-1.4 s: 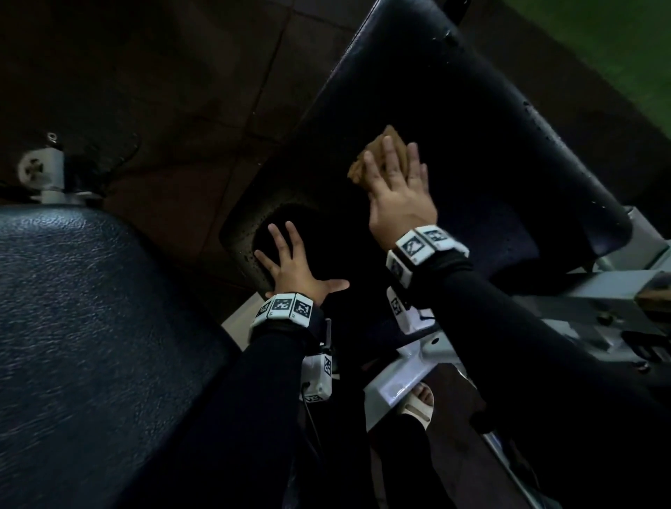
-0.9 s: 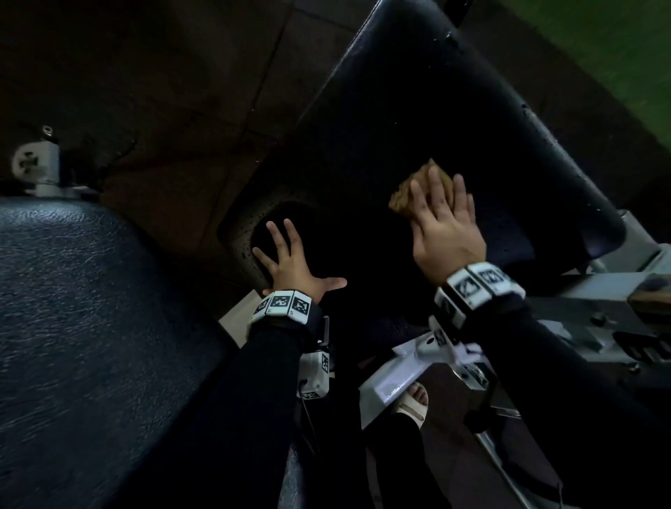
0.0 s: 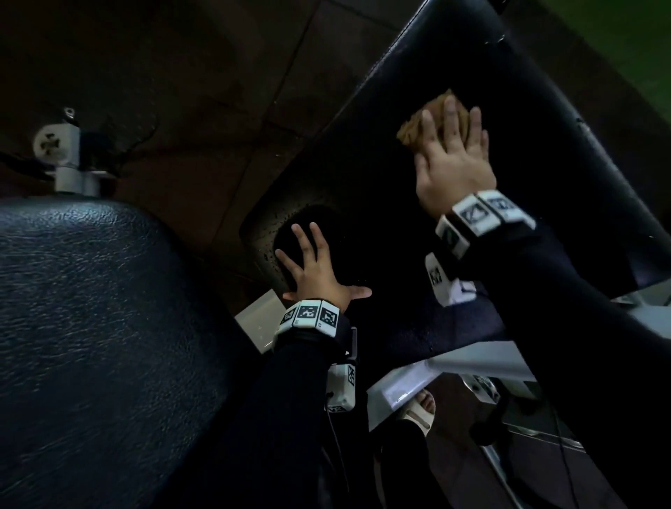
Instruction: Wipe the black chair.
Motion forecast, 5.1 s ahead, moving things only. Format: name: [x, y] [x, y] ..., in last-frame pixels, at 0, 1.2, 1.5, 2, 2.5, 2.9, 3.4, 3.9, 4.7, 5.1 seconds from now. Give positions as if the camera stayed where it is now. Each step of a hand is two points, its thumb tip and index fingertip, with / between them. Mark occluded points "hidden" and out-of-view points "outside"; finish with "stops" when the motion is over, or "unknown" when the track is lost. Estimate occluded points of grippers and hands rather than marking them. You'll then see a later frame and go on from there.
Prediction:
brown cleaning cloth: [432, 122] [351, 158] [412, 127] [355, 142] [503, 198] [570, 249] [634, 238] [614, 213] [628, 226] [603, 189]
right hand: [419, 158]/[427, 112] [353, 197]/[329, 158] [412, 169]/[397, 122] [358, 179]/[335, 140] [491, 238]/[497, 191] [529, 272]/[555, 231] [645, 227]/outside [579, 222]/[612, 188] [598, 233]/[638, 202] [597, 177]/[635, 157]

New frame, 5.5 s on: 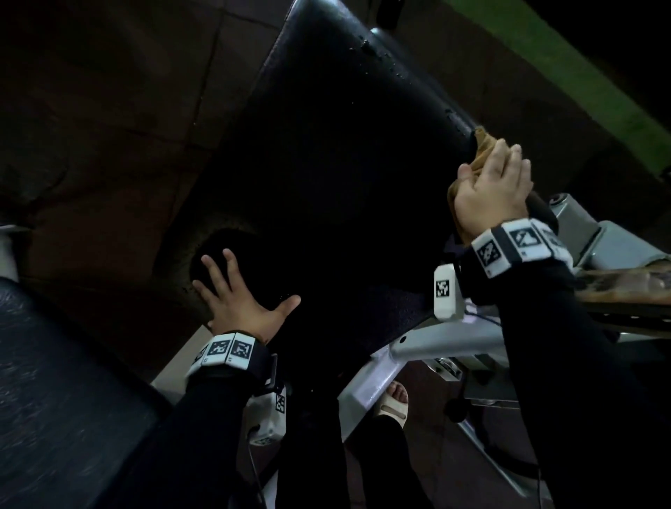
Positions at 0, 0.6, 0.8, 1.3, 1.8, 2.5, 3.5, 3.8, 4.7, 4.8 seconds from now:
brown cleaning cloth: [479, 160] [456, 153] [461, 141] [431, 137] [399, 68] [331, 46] outside [316, 41] [366, 301] [371, 299]
left hand: [300, 300]/[227, 252] [300, 300]/[229, 251] [301, 300]/[230, 250] [300, 299]/[230, 251] [300, 298]/[229, 252] [299, 297]/[226, 250] [298, 295]/[225, 248] [298, 296]/[224, 248] [349, 304]/[314, 281] [374, 298]/[341, 269]
right hand: [465, 164]/[505, 141] [428, 182]/[456, 139] [446, 156]/[481, 123] [399, 171]/[426, 122] [377, 85]/[407, 45] [323, 100]/[316, 50] [318, 23]/outside [329, 97]/[299, 57] [397, 270]/[422, 210] [398, 265]/[427, 203]

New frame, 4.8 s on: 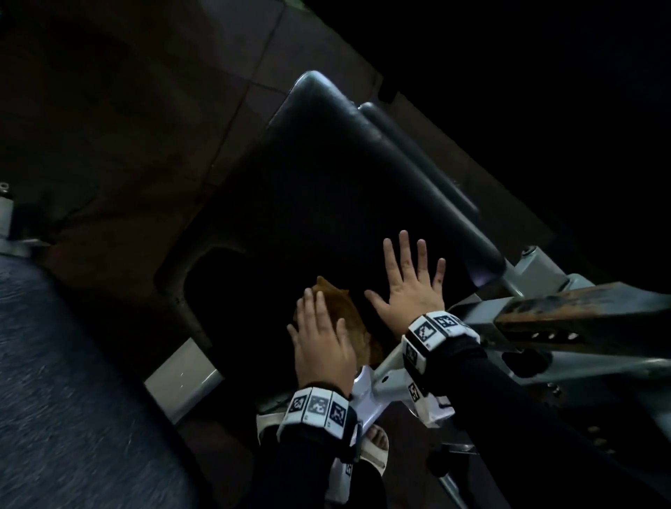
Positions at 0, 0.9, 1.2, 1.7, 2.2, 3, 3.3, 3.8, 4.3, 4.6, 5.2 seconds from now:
brown cleaning cloth: [340, 318] [310, 334] [267, 374] [284, 341] [294, 364] [279, 314] [242, 342] [276, 316] [219, 229] [204, 300] [196, 249]
left hand: [341, 317]/[315, 289] [322, 334]/[289, 312] [262, 362]/[225, 364] [299, 329]/[260, 315] [303, 353]/[270, 344] [292, 310]/[265, 289] [241, 327]/[212, 324] [303, 319]/[273, 298] [233, 228]/[212, 207] [199, 286]/[173, 279] [203, 241]/[181, 229]
right hand: [365, 289]/[391, 237] [363, 295]/[383, 241] [363, 295]/[383, 242] [363, 294]/[382, 241] [365, 294]/[385, 241] [365, 294]/[385, 242] [364, 294]/[384, 242] [365, 294]/[385, 239] [315, 229]/[358, 167] stops

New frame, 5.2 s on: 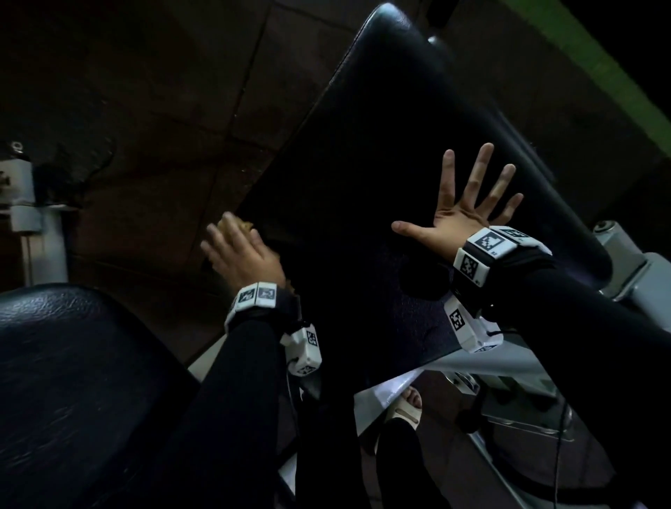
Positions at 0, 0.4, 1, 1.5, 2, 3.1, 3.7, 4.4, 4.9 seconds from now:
brown cleaning cloth: [246, 239] [275, 276] [221, 253] [288, 121] [354, 26] [355, 30] [325, 75] [283, 137] [257, 224]
left hand: [255, 232]/[228, 216] [301, 271]/[270, 255] [242, 255]/[208, 255] [285, 127]/[282, 126] [382, 40]/[356, 21] [376, 57]/[353, 30] [346, 96]/[325, 76] [288, 145]/[283, 137] [210, 242]/[204, 245]
right hand: [386, 228]/[442, 149] [386, 227]/[442, 150] [386, 225]/[440, 150] [385, 222]/[439, 151] [385, 212]/[441, 152] [387, 218]/[442, 152] [386, 221]/[442, 153] stops

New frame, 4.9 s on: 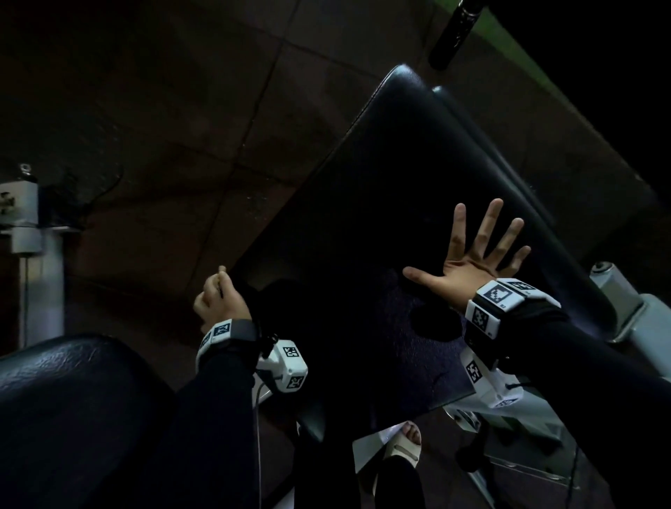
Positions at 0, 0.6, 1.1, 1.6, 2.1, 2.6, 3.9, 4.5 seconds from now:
brown cleaning cloth: [269, 264] [236, 354] [241, 358] [280, 409] [305, 373] [372, 351] [480, 364] [480, 398]
left hand: [219, 277]/[212, 278] [261, 341]/[236, 347] [256, 360]/[238, 355] [301, 424]/[277, 410] [325, 405]/[315, 368] [352, 328]/[327, 295] [347, 346]/[338, 295] [363, 386]/[363, 315]
right hand: [399, 272]/[452, 205] [400, 274]/[453, 204] [400, 275]/[453, 204] [400, 277]/[456, 205] [436, 325]/[468, 265] [445, 356]/[470, 307] [443, 378]/[484, 349] [472, 396]/[508, 381]

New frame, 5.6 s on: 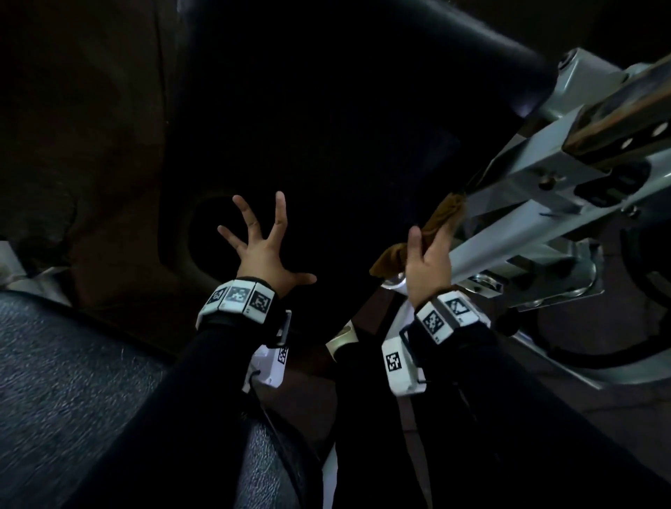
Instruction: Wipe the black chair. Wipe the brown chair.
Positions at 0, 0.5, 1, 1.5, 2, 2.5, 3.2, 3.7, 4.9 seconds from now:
brown cleaning cloth: [423, 237] [389, 278] [351, 322] [434, 221] [481, 225] outside hidden hidden hidden
left hand: [316, 282]/[283, 192] [318, 279]/[281, 192] [318, 278]/[279, 192] [313, 278]/[279, 192] [333, 243]/[298, 200] [481, 284]/[464, 228] outside outside outside
right hand: [413, 226]/[455, 207] [364, 271]/[425, 253] [301, 338]/[368, 296] [425, 201]/[471, 182] [473, 223]/[478, 177] outside/[664, 189] outside unknown

